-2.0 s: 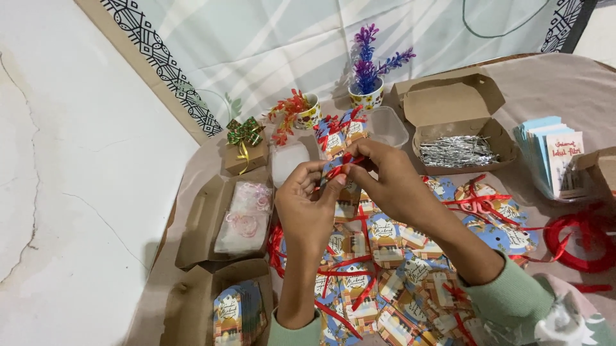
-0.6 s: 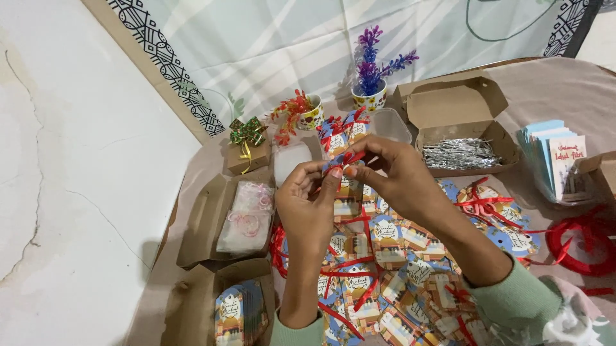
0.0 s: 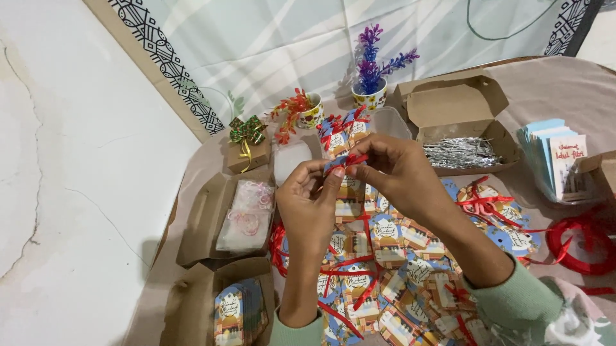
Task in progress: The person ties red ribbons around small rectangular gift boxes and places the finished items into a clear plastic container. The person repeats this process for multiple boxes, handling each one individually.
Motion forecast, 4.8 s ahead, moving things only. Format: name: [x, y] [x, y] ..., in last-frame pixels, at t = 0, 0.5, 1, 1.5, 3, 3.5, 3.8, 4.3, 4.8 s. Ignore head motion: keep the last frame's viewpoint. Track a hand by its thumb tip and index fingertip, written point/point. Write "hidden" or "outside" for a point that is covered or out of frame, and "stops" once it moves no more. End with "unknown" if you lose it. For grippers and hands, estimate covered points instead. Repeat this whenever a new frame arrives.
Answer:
blue and brown gift tag with red bow: [348, 184] [350, 184] [350, 188] [346, 187] [343, 182] [343, 185] [337, 182] [339, 176] [340, 175]
left hand: [340, 169]/[335, 165] [342, 171]/[335, 166] [344, 174]/[341, 169] [337, 171]/[339, 168] [337, 165]/[336, 165] [335, 165]/[335, 168] [330, 165]/[324, 162] [330, 166]/[317, 157] [320, 164]/[316, 157]
right hand: [351, 175]/[346, 163] [349, 176]/[342, 162] [351, 180]/[348, 151] [347, 181]/[348, 149] [341, 182]/[343, 154] [338, 185]/[345, 151] [340, 185]/[343, 164] [351, 175]/[349, 170] [350, 172]/[350, 160]

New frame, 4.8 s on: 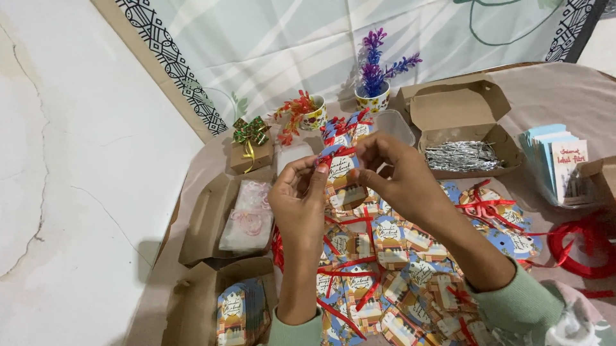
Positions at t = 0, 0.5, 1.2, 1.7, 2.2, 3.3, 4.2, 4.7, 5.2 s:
blue and brown gift tag with red bow: [344, 177] [347, 177] [352, 181] [352, 183] [352, 185] [359, 186] [356, 183] [345, 177] [385, 127]
left hand: [324, 166]/[320, 159] [328, 167]/[325, 159] [339, 171]/[338, 162] [337, 170]/[338, 162] [341, 170]/[340, 162] [347, 168]/[349, 164] [342, 168]/[343, 162] [331, 167]/[325, 155] [381, 188]/[355, 170]
right hand: [354, 174]/[354, 163] [355, 167]/[356, 153] [356, 165]/[351, 150] [353, 168]/[347, 153] [352, 168]/[348, 155] [364, 166]/[355, 161] [361, 170]/[353, 160] [359, 184]/[357, 186] [398, 136]/[390, 128]

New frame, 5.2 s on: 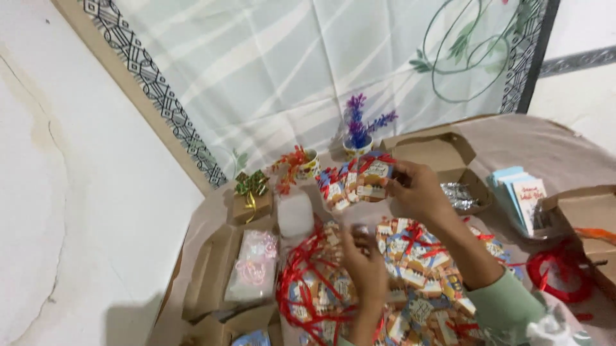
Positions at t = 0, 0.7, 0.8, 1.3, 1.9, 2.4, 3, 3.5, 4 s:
blue and brown gift tag with red bow: [375, 178] [362, 179] [361, 181] stops
left hand: [376, 231]/[351, 215] [384, 251]/[382, 241] [383, 251]/[382, 240] [384, 251]/[383, 242] [384, 252]/[384, 243] [383, 251]/[384, 244] stops
right hand: [387, 185]/[380, 178] [374, 177]/[370, 168] [375, 180]/[375, 172] [364, 185]/[373, 179] [367, 184]/[370, 180] [372, 177]/[373, 169] [450, 191]/[446, 187] [446, 190]/[447, 191] [447, 194]/[447, 194]

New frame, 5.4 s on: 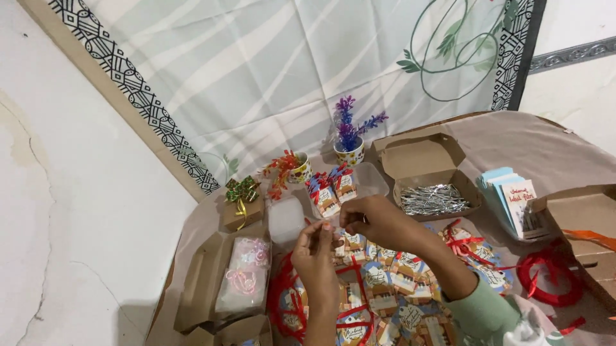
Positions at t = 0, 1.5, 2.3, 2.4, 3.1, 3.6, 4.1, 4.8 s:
silver twist tie: [330, 217] hidden hidden hidden hidden hidden hidden [322, 231]
blue and brown gift tag without bow: hidden [348, 240] [348, 240] [348, 240] [348, 238] [347, 233] [372, 279] hidden
left hand: [328, 226]/[329, 223] [363, 276]/[358, 266] [363, 280]/[357, 273] [363, 279]/[357, 272] [363, 278]/[353, 264] [345, 239]/[331, 231] [361, 271]/[358, 247] [312, 227]/[325, 223]
right hand: [354, 230]/[347, 229] [385, 225]/[387, 225] [369, 250]/[363, 230] [368, 250]/[363, 231] [353, 230]/[349, 223] [348, 216]/[344, 210] [381, 190]/[367, 185] [352, 214]/[348, 206]

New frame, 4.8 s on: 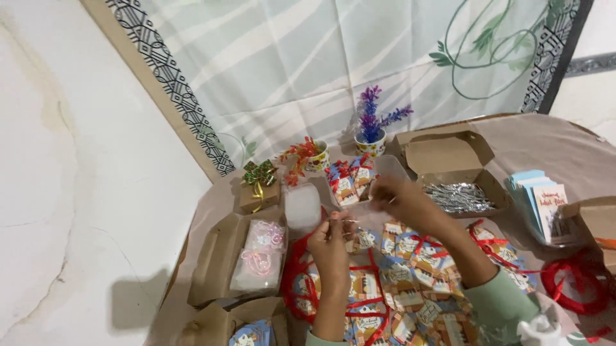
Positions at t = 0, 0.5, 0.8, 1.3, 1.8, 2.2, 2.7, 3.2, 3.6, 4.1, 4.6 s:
blue and brown gift tag with red bow: [366, 181] [358, 183] [352, 184] hidden hidden hidden [359, 183] [365, 181] [362, 180] [360, 181] [361, 175]
left hand: [337, 216]/[350, 213] [328, 212]/[343, 209] [323, 212]/[338, 210] [320, 211]/[334, 209] stops
right hand: [377, 207]/[373, 199] [368, 189]/[365, 187] [380, 189]/[373, 195] [359, 192]/[355, 195] [363, 195]/[350, 199] [367, 199]/[364, 202] [375, 193]/[384, 191] [385, 188]/[388, 185] [377, 185]/[382, 183] [370, 183]/[379, 182] [381, 181]/[383, 167]

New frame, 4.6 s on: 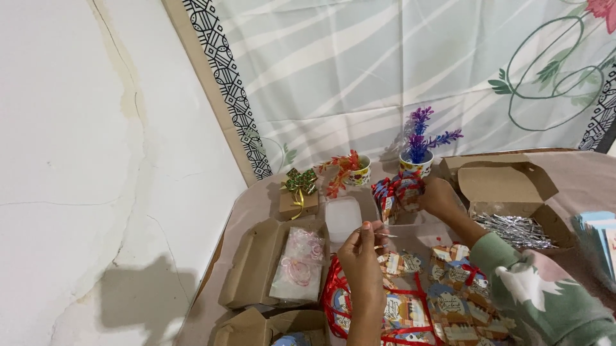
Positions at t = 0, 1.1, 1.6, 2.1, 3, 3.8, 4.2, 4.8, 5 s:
right hand: [421, 204]/[424, 190] [419, 191]/[432, 175] [397, 197]/[409, 167] [415, 191]/[421, 173] [416, 184]/[412, 172] [417, 188]/[412, 173] [427, 185]/[420, 178] [418, 192]/[412, 167] [424, 184]/[412, 165]

